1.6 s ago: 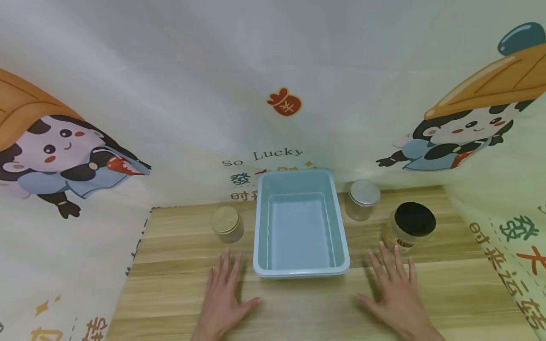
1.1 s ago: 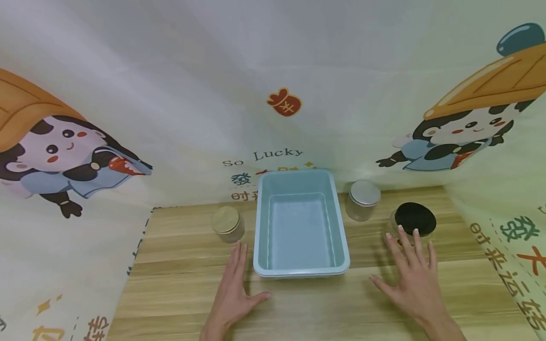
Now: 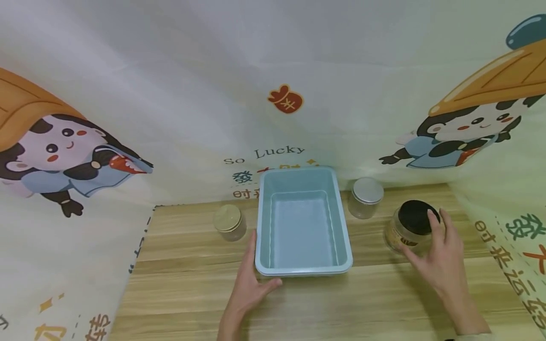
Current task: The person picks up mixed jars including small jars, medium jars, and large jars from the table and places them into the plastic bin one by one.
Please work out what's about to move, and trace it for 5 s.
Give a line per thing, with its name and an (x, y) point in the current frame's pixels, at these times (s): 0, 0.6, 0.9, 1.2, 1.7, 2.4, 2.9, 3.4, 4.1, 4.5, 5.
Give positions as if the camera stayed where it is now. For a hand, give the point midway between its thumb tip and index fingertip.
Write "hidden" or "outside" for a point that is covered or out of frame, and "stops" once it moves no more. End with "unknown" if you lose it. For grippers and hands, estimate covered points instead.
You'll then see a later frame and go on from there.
right hand: (398, 225) (401, 216) (403, 217) (404, 217) (399, 217) (401, 216) (403, 216) (405, 216) (405, 216) (407, 214) (408, 212)

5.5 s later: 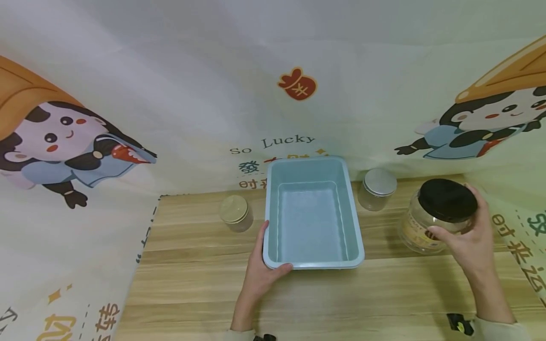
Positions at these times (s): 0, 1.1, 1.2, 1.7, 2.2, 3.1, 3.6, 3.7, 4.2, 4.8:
large clear jar with black lid: (438, 215) (428, 214) (426, 214) (414, 214) (403, 212) (392, 206) (386, 203) (384, 203) (373, 199) (365, 200)
right hand: (426, 203) (415, 202) (413, 202) (401, 204) (391, 203) (382, 197) (377, 193) (375, 193) (365, 191) (357, 192)

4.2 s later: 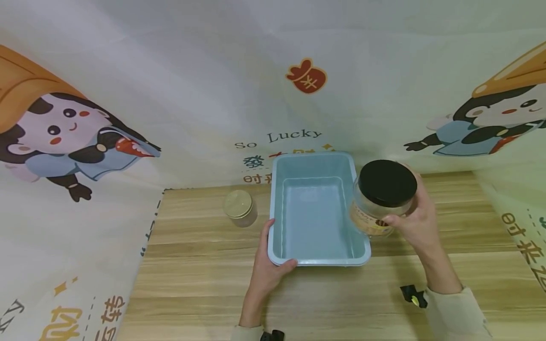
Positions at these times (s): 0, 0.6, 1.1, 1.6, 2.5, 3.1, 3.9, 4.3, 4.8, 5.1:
large clear jar with black lid: (382, 197) (373, 198) (367, 199) (357, 201) (344, 203) (338, 205) (333, 205) (330, 206) (327, 207) (323, 207)
right hand: (373, 189) (365, 189) (360, 190) (351, 192) (336, 195) (328, 198) (322, 201) (318, 202) (314, 202) (310, 203)

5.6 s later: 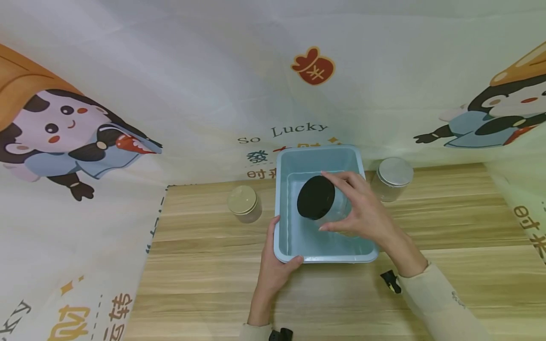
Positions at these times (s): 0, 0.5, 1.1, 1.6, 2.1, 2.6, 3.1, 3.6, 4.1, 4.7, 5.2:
large clear jar with black lid: (328, 205) (324, 208) (322, 214) (322, 219) (322, 222) (322, 227) (322, 230) stops
right hand: (312, 201) (307, 204) (300, 210) (296, 215) (294, 218) (294, 222) (294, 227) (293, 229) (294, 231) (293, 227) (294, 225)

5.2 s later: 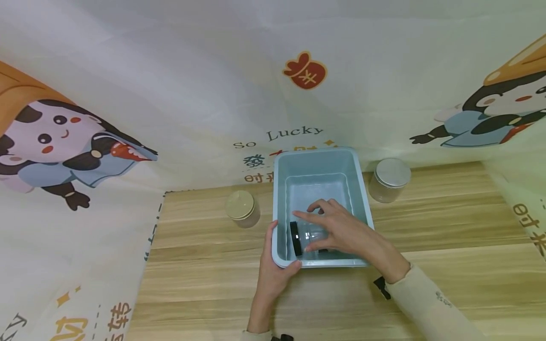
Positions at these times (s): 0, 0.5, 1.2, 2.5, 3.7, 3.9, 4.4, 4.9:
right hand: (292, 229) (295, 225) (298, 221) (323, 195) (341, 190) (343, 189) (350, 190) (357, 189)

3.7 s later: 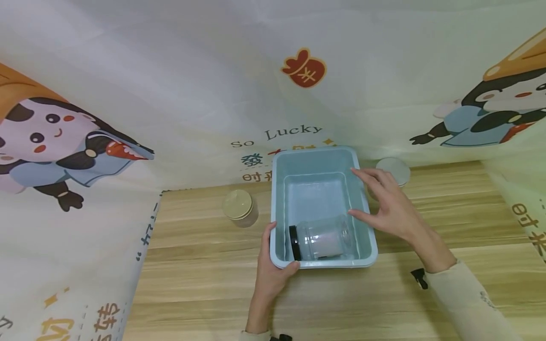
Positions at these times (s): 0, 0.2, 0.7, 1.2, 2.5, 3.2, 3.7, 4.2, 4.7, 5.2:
right hand: (340, 190) (342, 189) (350, 190) (356, 188) (371, 181) (378, 179) (380, 179) (382, 180) (386, 178) (387, 178)

